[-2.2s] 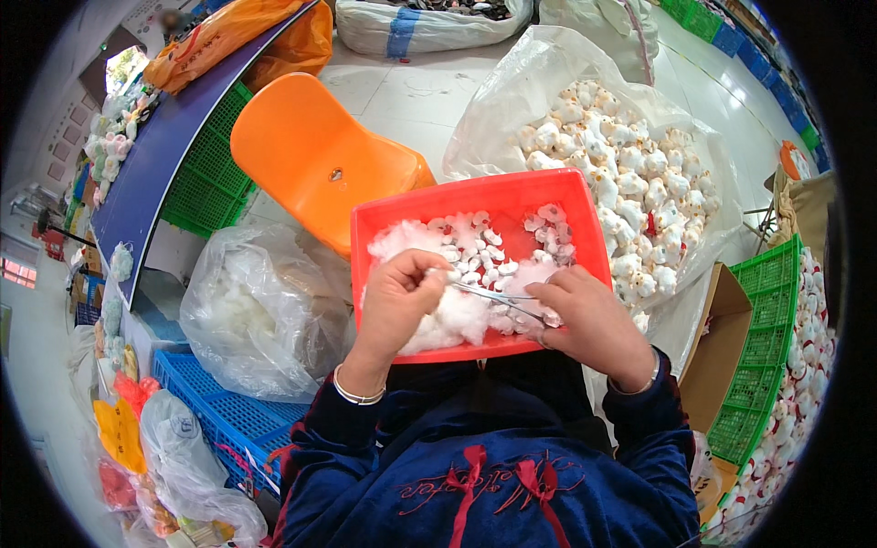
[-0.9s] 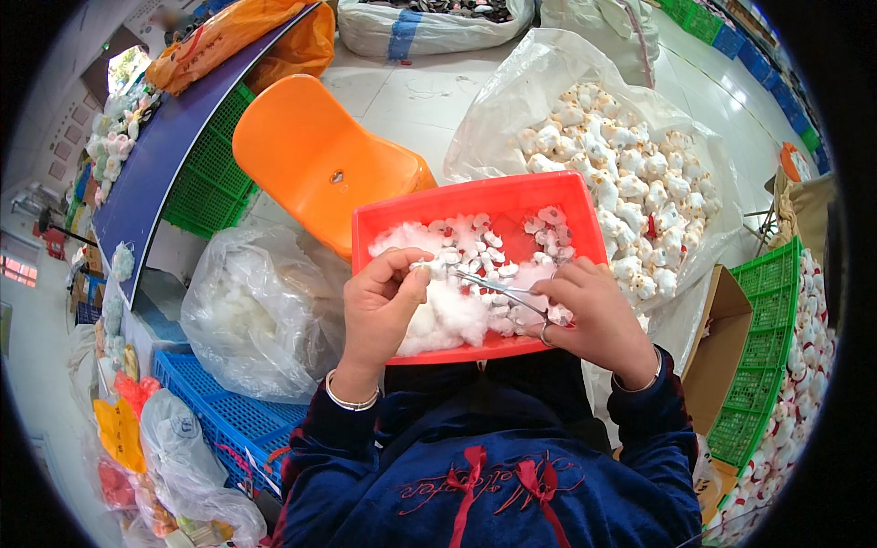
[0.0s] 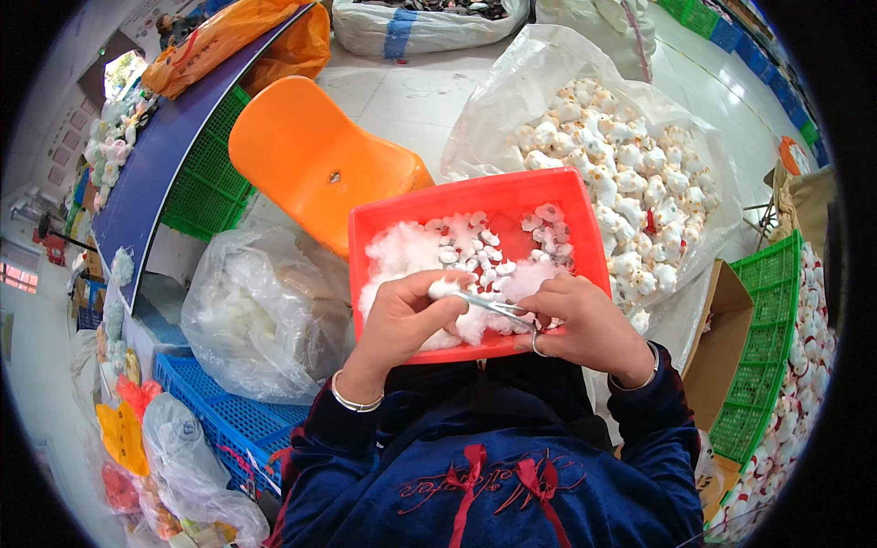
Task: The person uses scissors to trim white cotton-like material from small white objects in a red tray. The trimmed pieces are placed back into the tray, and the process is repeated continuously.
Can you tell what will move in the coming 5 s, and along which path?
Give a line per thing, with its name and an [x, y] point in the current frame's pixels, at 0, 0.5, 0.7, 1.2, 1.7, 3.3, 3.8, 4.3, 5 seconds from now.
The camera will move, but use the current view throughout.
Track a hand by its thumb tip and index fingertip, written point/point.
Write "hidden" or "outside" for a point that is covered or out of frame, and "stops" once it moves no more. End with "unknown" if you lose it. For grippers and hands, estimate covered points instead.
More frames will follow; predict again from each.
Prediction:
metal scissor-like forceps: [496, 307] [502, 299] [501, 300] [500, 284] [495, 288] [524, 288] [523, 304] [508, 295] [493, 329]
small white fabric piece: [444, 289] [458, 269] [457, 267] [449, 260] [451, 260] [456, 244] [463, 265] [446, 256] [455, 298]
left hand: [459, 303]/[470, 280] [452, 284]/[462, 263] [453, 282]/[461, 264] [444, 272]/[452, 272] [455, 270]/[459, 264] [454, 241]/[466, 244] [466, 267]/[469, 272] [442, 251]/[451, 247] [446, 287]/[454, 285]
right hand: [528, 343]/[520, 314] [516, 350]/[523, 321] [513, 352]/[522, 325] [523, 324]/[527, 272] [518, 330]/[517, 302] [553, 323]/[556, 309] [547, 341]/[556, 325] [537, 334]/[543, 310] [516, 384]/[529, 357]

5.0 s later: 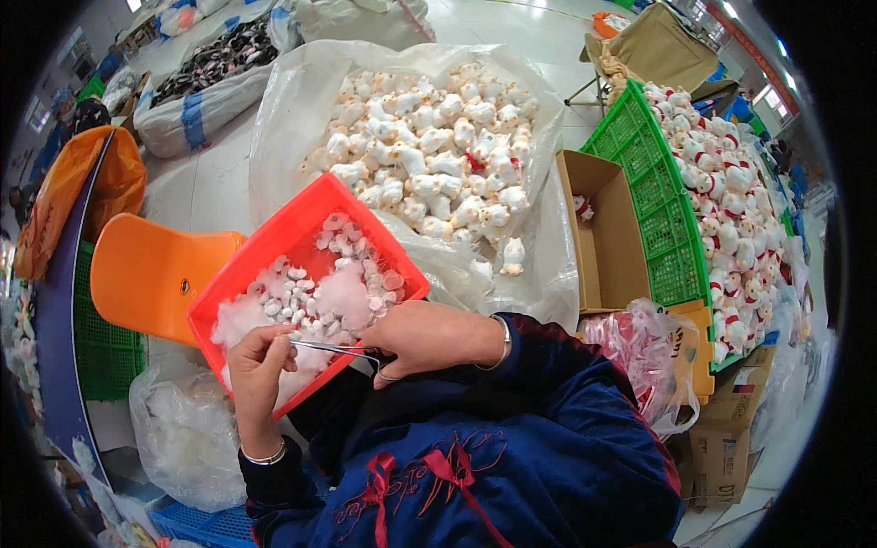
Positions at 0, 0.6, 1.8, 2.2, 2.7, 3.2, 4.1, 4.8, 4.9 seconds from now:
metal scissor-like forceps: [333, 348] [305, 306] [298, 333] [304, 336] [295, 353] [290, 345] [310, 322] [323, 329] [321, 338]
small white fabric piece: [292, 340] [266, 316] [253, 306] [250, 324] [242, 336] [248, 340] [261, 312] [277, 315] [276, 329]
left hand: [279, 336]/[286, 330] [263, 326]/[264, 311] [254, 322]/[252, 309] [253, 324]/[259, 320] [243, 337]/[248, 332] [234, 330]/[239, 331] [249, 304]/[257, 307] [273, 311]/[277, 308] [274, 323]/[280, 328]
right hand: [382, 382]/[382, 353] [338, 344]/[330, 312] [320, 374]/[329, 357] [338, 362]/[336, 343] [323, 382]/[335, 359] [332, 367]/[334, 353] [347, 344]/[352, 326] [366, 356]/[370, 337] [361, 370]/[367, 346]

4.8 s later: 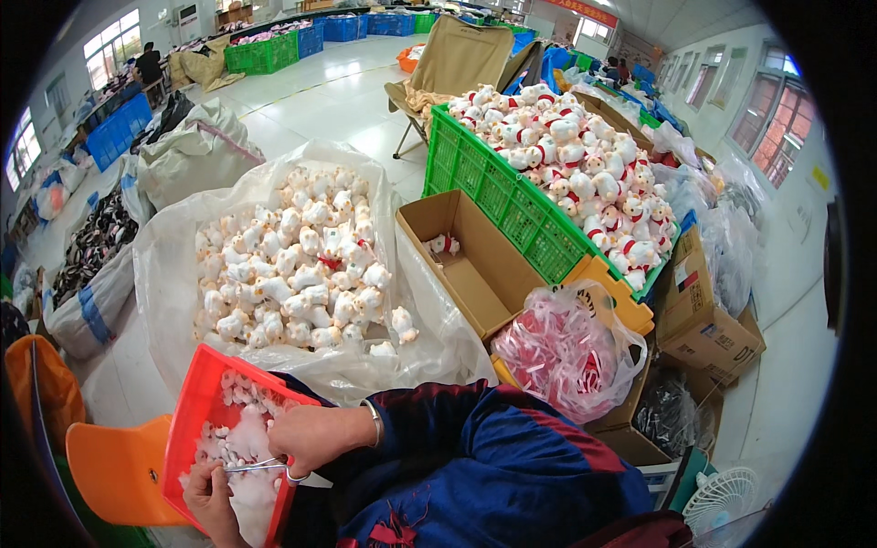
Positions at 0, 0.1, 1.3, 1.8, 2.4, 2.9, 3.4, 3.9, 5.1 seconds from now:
metal scissor-like forceps: [256, 466] [258, 473] [255, 329] [238, 370] [224, 406] [255, 440] [236, 442] stops
small white fabric piece: hidden hidden [223, 383] [223, 383] [203, 425] [216, 452] [213, 461] stops
right hand: [299, 473]/[296, 457] [301, 485]/[297, 465] [273, 367]/[267, 349] [271, 363]/[245, 350] [254, 401]/[243, 390] [287, 455]/[273, 447] [266, 437]/[245, 425] [270, 437]/[238, 423] [273, 443]/[259, 431]

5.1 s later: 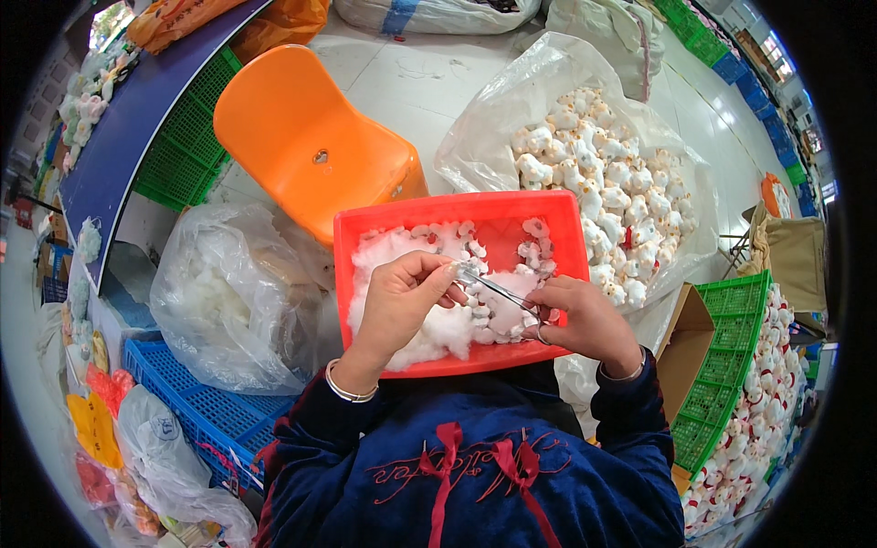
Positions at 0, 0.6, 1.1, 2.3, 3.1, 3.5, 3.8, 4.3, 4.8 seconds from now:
metal scissor-like forceps: [504, 292] [506, 302] [495, 315] [504, 330] [501, 331] [500, 321] [502, 316] [519, 314] [500, 306]
small white fabric piece: [465, 273] [470, 280] [455, 299] [468, 313] [458, 314] [454, 302] [454, 298] [453, 276] [460, 279]
left hand: [450, 270]/[458, 269] [453, 278]/[461, 281] [443, 292]/[455, 298] [465, 314]/[471, 315] [448, 307]/[447, 310] [452, 292]/[439, 311] [454, 288]/[441, 306] [451, 278]/[460, 271] [450, 272]/[462, 271]
right hand: [531, 333]/[530, 309] [524, 345]/[522, 319] [521, 363]/[516, 325] [521, 373]/[534, 347] [533, 379]/[550, 352] [538, 354]/[548, 334] [543, 347]/[548, 327] [548, 356]/[552, 333] [532, 346]/[534, 324]

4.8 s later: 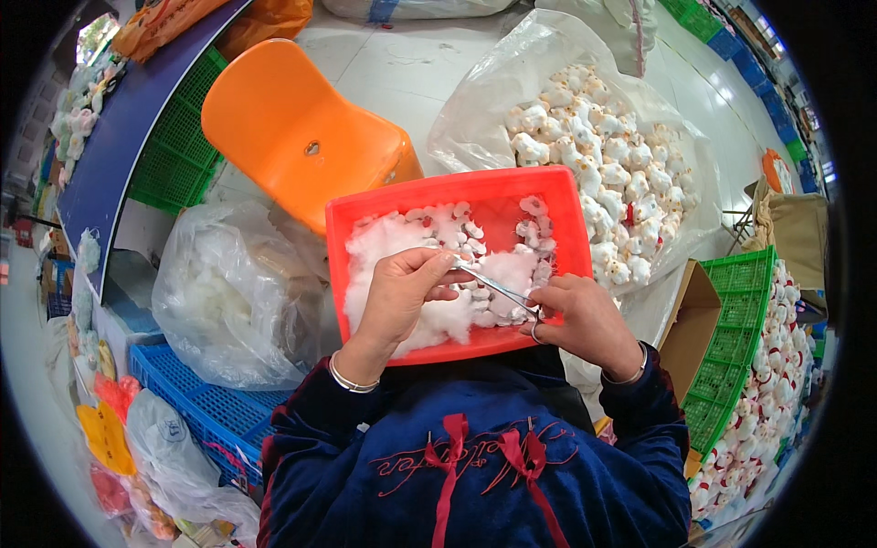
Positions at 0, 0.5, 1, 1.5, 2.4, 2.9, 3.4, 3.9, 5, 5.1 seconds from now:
metal scissor-like forceps: [499, 288] [501, 294] [504, 298] [512, 317] [516, 323] [523, 321] [516, 329] [527, 312] [543, 283] [525, 273]
small white fabric piece: [456, 262] [464, 268] [466, 274] [471, 303] [470, 305] [475, 298] [464, 308] [474, 293] [440, 263] [424, 255]
small clump of white stuffing: [508, 274] [508, 274] [508, 274] [508, 274] [508, 274] [508, 274] [508, 274] [508, 274] [508, 274] [490, 280]
left hand: [445, 255]/[458, 254] [455, 264]/[466, 263] [449, 266]/[460, 269] [456, 299]/[461, 302] [466, 305]/[464, 304] [470, 305]/[472, 305] [456, 314]/[455, 310] [475, 304]/[484, 295] [428, 265]/[435, 263] [415, 255]/[425, 250]
right hand: [534, 328]/[534, 306] [521, 333]/[525, 311] [519, 347]/[527, 318] [536, 370]/[520, 319] [537, 366]/[549, 346] [538, 367]/[552, 350] [540, 375]/[558, 354] [554, 364]/[575, 344] [565, 293]/[565, 271] [559, 295]/[562, 281]

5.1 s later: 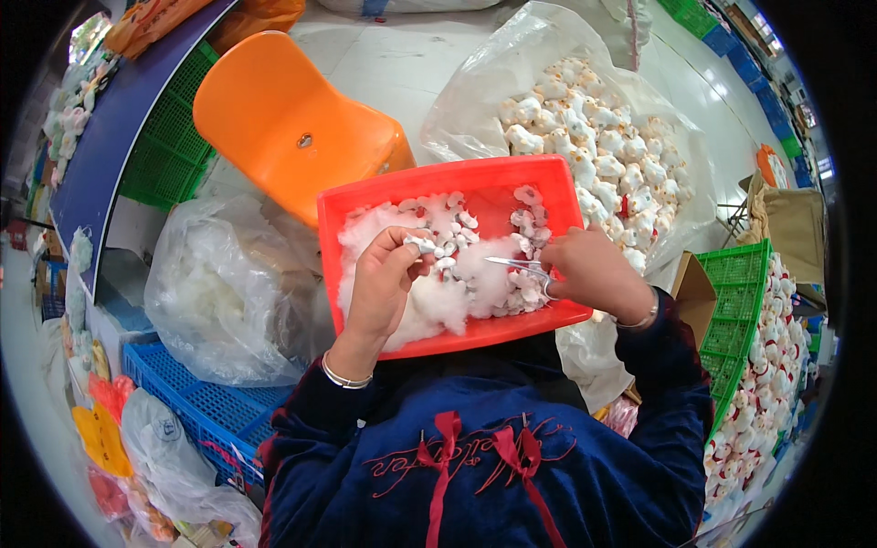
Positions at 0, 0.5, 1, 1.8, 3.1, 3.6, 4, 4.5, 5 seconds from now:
metal scissor-like forceps: [521, 263] [482, 285] [473, 292] [496, 262] [503, 259] [507, 266] [504, 257] [499, 251] [481, 286]
small white fabric piece: [419, 245] [406, 204] [387, 202] [439, 232] [455, 256] [456, 246] [434, 233] [440, 233] [426, 222]
small clump of white stuffing: [486, 270] [430, 292] [421, 274] [458, 240] stops
left hand: [410, 246]/[420, 240] [396, 208]/[405, 216] [382, 205]/[387, 216] [440, 240]/[441, 234] [459, 267]/[462, 256] [456, 256]/[461, 248] [438, 242]/[444, 247] [440, 240]/[447, 245] [435, 226]/[444, 226]
right hand: [556, 285]/[558, 272] [518, 317]/[508, 287] [503, 327]/[499, 294] [520, 306]/[525, 279] [543, 309]/[537, 249] [537, 305]/[534, 277] [544, 295]/[539, 241] [540, 288]/[533, 248] [523, 315]/[513, 286]

